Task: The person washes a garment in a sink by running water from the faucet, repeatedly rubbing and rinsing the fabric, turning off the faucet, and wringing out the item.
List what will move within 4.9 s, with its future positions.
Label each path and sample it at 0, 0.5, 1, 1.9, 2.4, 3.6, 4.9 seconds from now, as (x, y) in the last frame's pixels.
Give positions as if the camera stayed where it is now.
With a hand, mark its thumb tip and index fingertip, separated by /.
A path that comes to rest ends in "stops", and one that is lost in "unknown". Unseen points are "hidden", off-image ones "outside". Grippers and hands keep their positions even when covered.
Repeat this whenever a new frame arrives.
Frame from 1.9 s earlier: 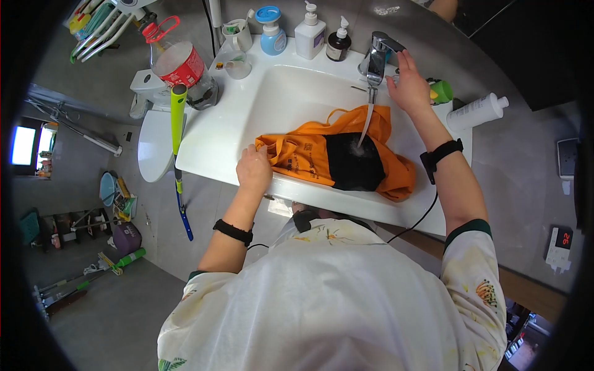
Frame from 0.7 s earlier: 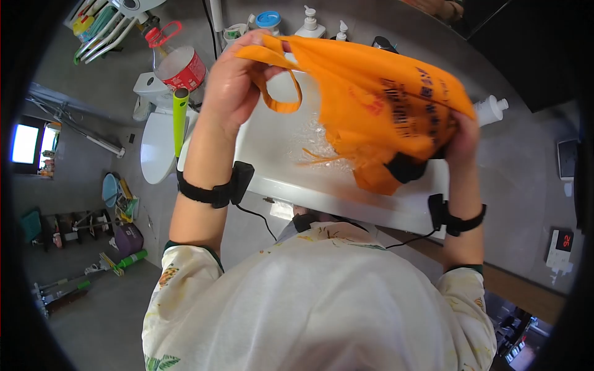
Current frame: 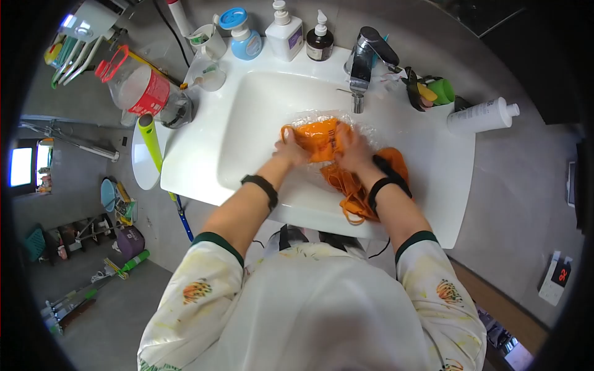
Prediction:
orange apron with black pocket: (342, 162) (342, 161) (356, 164) (347, 161) (337, 168) (330, 169) (365, 134)
left hand: (307, 159)/(296, 136) (311, 123)/(299, 128) (315, 121)/(330, 125) (293, 119)/(315, 122) (311, 134)/(321, 134) (312, 133)/(321, 139) (363, 103)/(373, 51)
right hand: (342, 157)/(340, 127) (340, 147)/(333, 132) (315, 145)/(317, 138) (305, 140)/(305, 121) (314, 124)/(316, 132) (324, 127)/(330, 138) (337, 192)/(358, 127)

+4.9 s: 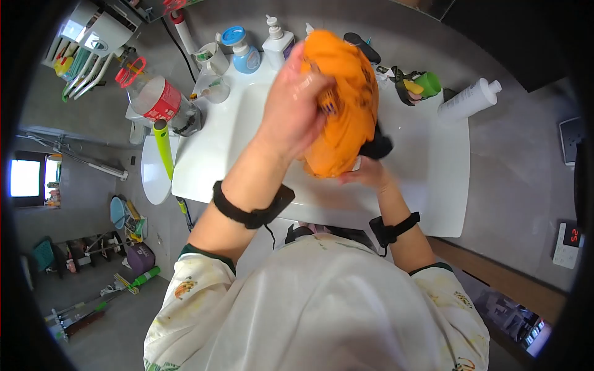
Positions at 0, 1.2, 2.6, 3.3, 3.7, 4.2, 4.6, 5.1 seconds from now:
orange apron with black pocket: (342, 104) (331, 144) (325, 147) (316, 150) (323, 139) (316, 150) (320, 138) (321, 145)
left hand: (335, 79)/(338, 42) (319, 134)/(304, 124) (321, 140)/(304, 130) (312, 131)/(323, 129) (298, 135)/(276, 135) (304, 132)/(286, 139) (300, 119)/(322, 118) (311, 132)/(314, 132)
right hand: (335, 177)/(349, 119) (336, 138)/(334, 123) (344, 143)/(336, 126) (315, 134)/(315, 133) (343, 146)/(349, 124) (344, 164)/(329, 147) (313, 172)/(298, 155) (323, 133)/(320, 131)

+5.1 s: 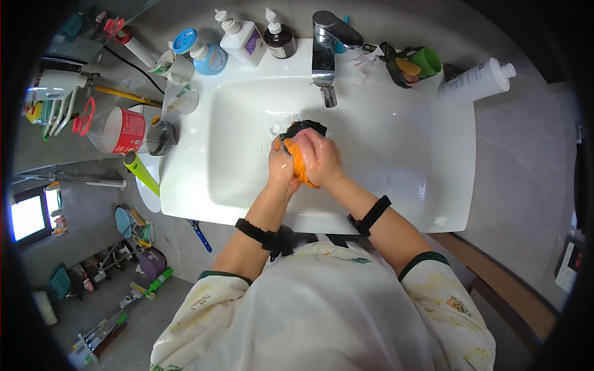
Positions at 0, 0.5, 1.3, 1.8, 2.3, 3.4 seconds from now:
orange apron with black pocket: (301, 152) (312, 147) (280, 139) (304, 157) (245, 168) (287, 156)
left hand: (288, 137)/(293, 134) (299, 164)/(289, 137) (197, 139)/(197, 119) (266, 171)/(268, 160) unknown
right hand: (299, 142)/(297, 138) (315, 163)/(322, 135) (351, 127)/(354, 115) (353, 171)/(361, 158) (290, 194)/(314, 99) (315, 159)/(306, 140)

